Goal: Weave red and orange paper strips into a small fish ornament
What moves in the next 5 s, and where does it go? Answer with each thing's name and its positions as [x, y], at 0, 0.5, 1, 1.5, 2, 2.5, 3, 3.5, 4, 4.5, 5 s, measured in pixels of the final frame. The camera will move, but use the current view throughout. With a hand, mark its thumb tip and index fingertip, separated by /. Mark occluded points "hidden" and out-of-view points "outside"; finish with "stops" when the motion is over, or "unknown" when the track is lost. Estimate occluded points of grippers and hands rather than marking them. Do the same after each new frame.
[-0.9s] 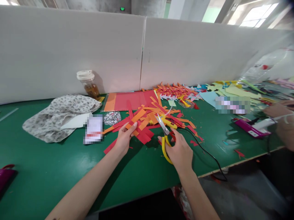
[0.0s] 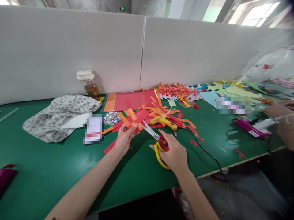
woven red and orange paper piece: [134, 124] [133, 127] [133, 128] [134, 128] [135, 128] [137, 129] stops
left hand: [137, 124]/[134, 123] [140, 128]/[138, 126] [140, 126]/[137, 123] [140, 127]/[138, 124] [142, 130]/[141, 125] [144, 132]/[142, 128] [145, 133]/[143, 129] [145, 133]/[144, 129] [145, 133]/[143, 129] [143, 131]/[143, 128] [144, 131]/[142, 128]
right hand: [155, 143]/[159, 131] [154, 145]/[158, 131] [155, 144]/[158, 131] [154, 145]/[159, 130] [154, 145]/[158, 131] [154, 147]/[157, 131] [155, 147]/[156, 132] [153, 147]/[155, 135] stops

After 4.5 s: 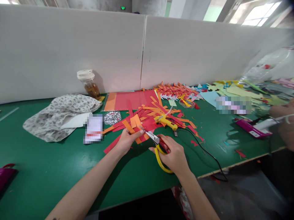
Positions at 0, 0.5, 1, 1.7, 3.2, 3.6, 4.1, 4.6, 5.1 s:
yellow and red handled scissors: [158, 144] [158, 143] [158, 143] [158, 143] [165, 136] [164, 136] [165, 135] [164, 136] [162, 137]
woven red and orange paper piece: [138, 130] [138, 129] [138, 129] [138, 129] [136, 128] [136, 129] [131, 132] [139, 151] [141, 152]
left hand: [144, 131]/[143, 128] [144, 131]/[143, 127] [143, 131]/[142, 127] [144, 132]/[143, 127] [137, 124]/[133, 123] [134, 121]/[133, 124] [133, 121]/[133, 131] [149, 137]/[151, 132] [148, 132]/[154, 131]
right hand: [154, 147]/[156, 136] [154, 147]/[157, 136] [154, 146]/[158, 136] [154, 146]/[158, 135] [161, 138]/[169, 130] [161, 138]/[169, 129] [164, 139]/[171, 128] [164, 140]/[169, 128] [162, 140]/[167, 129]

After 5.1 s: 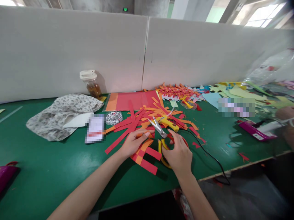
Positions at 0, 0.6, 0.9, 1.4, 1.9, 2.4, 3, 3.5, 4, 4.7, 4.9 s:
yellow and red handled scissors: [164, 138] [167, 140] [161, 145] [163, 144] [166, 143] [161, 145] [162, 144] [165, 143] [170, 141] [160, 142] [160, 142]
woven red and orange paper piece: [142, 153] [144, 148] [147, 149] [146, 145] [149, 141] [145, 146] [146, 143] [148, 141] [147, 136] [151, 139] [151, 139]
short orange paper offcut: hidden hidden hidden [136, 124] hidden hidden [123, 121] [127, 123] stops
left hand: [150, 133]/[155, 132] [144, 130]/[147, 124] [146, 132]/[150, 130] [134, 122]/[132, 119] [141, 125]/[141, 124] [140, 125]/[141, 127] [124, 121]/[116, 116] [142, 129]/[143, 124] [142, 127]/[140, 127] [150, 133]/[147, 134] [150, 133]/[148, 135]
right hand: [164, 142]/[169, 130] [161, 143]/[167, 133] [157, 147]/[158, 136] [161, 147]/[161, 136] [163, 145]/[166, 135] [161, 149]/[159, 137] [161, 147]/[161, 136] [162, 146]/[163, 135] [162, 143]/[172, 131] [157, 145]/[161, 133] [157, 146]/[161, 133]

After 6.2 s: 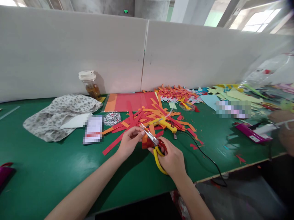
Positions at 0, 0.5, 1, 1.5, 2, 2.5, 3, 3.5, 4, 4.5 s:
yellow and red handled scissors: [157, 145] [160, 144] [163, 142] [160, 143] [158, 144] stops
left hand: [146, 132]/[145, 133] [147, 133]/[146, 135] [144, 132]/[141, 129] [144, 131]/[140, 130] [147, 133]/[145, 134] stops
right hand: [153, 148]/[158, 139] [155, 146]/[160, 138] [158, 144]/[165, 133] [155, 146]/[161, 134] [153, 147]/[159, 134] [153, 147]/[159, 135] stops

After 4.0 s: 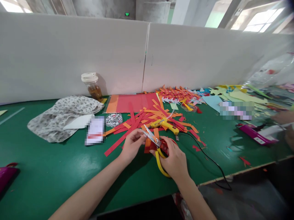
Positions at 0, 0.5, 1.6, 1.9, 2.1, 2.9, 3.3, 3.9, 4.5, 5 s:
yellow and red handled scissors: [159, 146] [159, 147] [165, 142] [165, 142] [165, 142] [161, 144] [162, 144] [159, 145] stops
woven red and orange paper piece: [150, 144] [149, 145] [144, 138] [144, 139] [144, 139] [143, 141] [144, 141] [145, 145] stops
left hand: [148, 135]/[147, 136] [149, 135]/[147, 137] [142, 132]/[137, 125] [142, 129]/[139, 129] [140, 129]/[137, 130] [145, 134]/[141, 130] [147, 134]/[143, 132] [150, 137]/[146, 137] [149, 136]/[147, 138] [149, 136]/[148, 137]
right hand: [155, 149]/[160, 137] [156, 148]/[160, 138] [160, 144]/[169, 132] [160, 144]/[169, 132] [160, 144]/[169, 132] [156, 147]/[162, 134] [157, 146]/[164, 134] [156, 148]/[161, 135] [156, 149]/[161, 134] [157, 148]/[160, 139]

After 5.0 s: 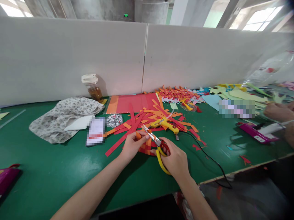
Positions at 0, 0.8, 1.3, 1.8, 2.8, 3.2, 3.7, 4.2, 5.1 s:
yellow and red handled scissors: [159, 145] [161, 144] [160, 145] [159, 146] [159, 146] [166, 140] [161, 143] [163, 142] [161, 143]
woven red and orange paper piece: [147, 145] [146, 143] [146, 144] [146, 144] [146, 144] [146, 143] [146, 142] stops
left hand: [149, 135]/[148, 136] [148, 134]/[146, 135] [148, 135]/[146, 137] [148, 135]/[146, 137] [149, 136]/[148, 138] [149, 134]/[146, 137] [147, 133]/[145, 134] [147, 135]/[141, 130] [146, 134]/[144, 135]
right hand: [157, 148]/[160, 139] [157, 147]/[163, 133] [155, 148]/[161, 135] [156, 148]/[160, 139] [157, 148]/[160, 140] [160, 143]/[170, 132] [156, 147]/[163, 132] [157, 145]/[166, 132] [157, 146]/[164, 137]

